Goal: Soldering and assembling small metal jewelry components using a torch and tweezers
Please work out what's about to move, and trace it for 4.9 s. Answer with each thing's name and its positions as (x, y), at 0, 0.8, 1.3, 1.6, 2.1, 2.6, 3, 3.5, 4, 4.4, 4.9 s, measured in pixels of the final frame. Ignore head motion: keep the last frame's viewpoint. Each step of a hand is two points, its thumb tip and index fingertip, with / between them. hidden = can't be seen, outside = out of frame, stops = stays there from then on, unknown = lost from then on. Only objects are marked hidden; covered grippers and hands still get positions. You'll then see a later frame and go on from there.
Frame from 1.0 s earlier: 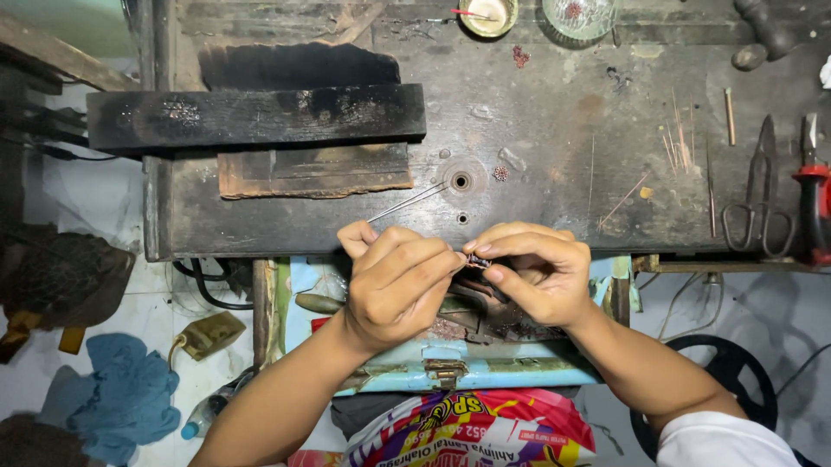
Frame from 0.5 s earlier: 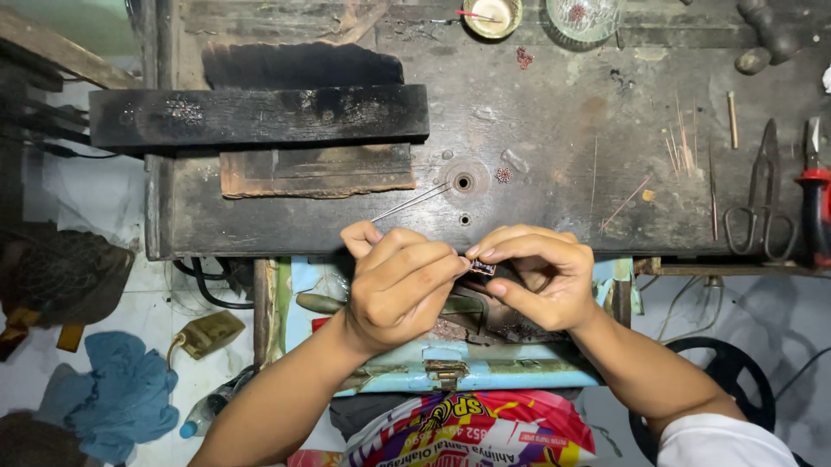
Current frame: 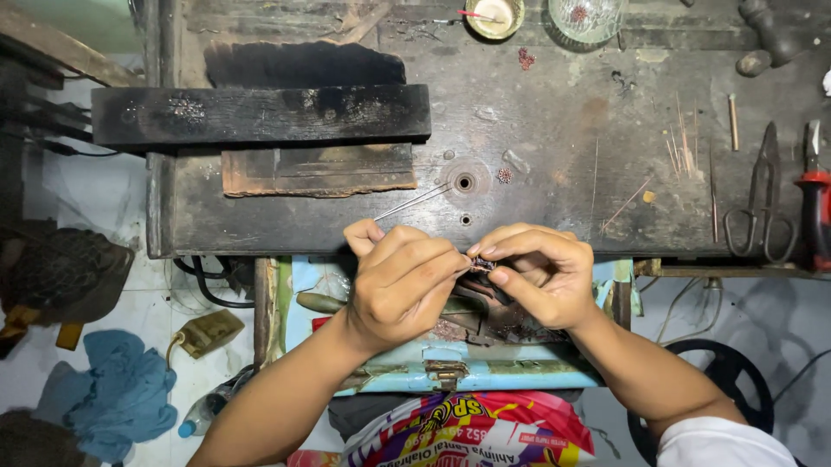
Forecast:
small beaded jewelry piece with copper wire: (482, 265) (483, 265) (496, 247) (536, 199) (546, 190) (547, 190) (541, 204) (534, 239) (506, 259) (502, 260) (503, 267)
small dark metal pliers: hidden hidden (470, 284) (470, 284) (470, 284) (470, 284) (500, 298) (474, 272) stops
left hand: (454, 257)/(466, 266) (455, 256)/(468, 265) (456, 267)/(424, 230) (428, 240)/(403, 219) (445, 238)/(438, 220) (463, 269)/(471, 263) (490, 301)/(500, 296) (477, 287)/(486, 261) (480, 277)/(489, 241) (480, 277)/(485, 240) (482, 280)/(491, 245)
right hand: (488, 272)/(486, 261) (490, 269)/(489, 259) (503, 254)/(504, 242) (547, 208)/(554, 194) (556, 198)/(563, 183) (554, 199)/(563, 186) (548, 211)/(556, 196) (540, 249)/(547, 232) (513, 270)/(520, 258) (510, 273)/(514, 261) (511, 279)/(516, 269)

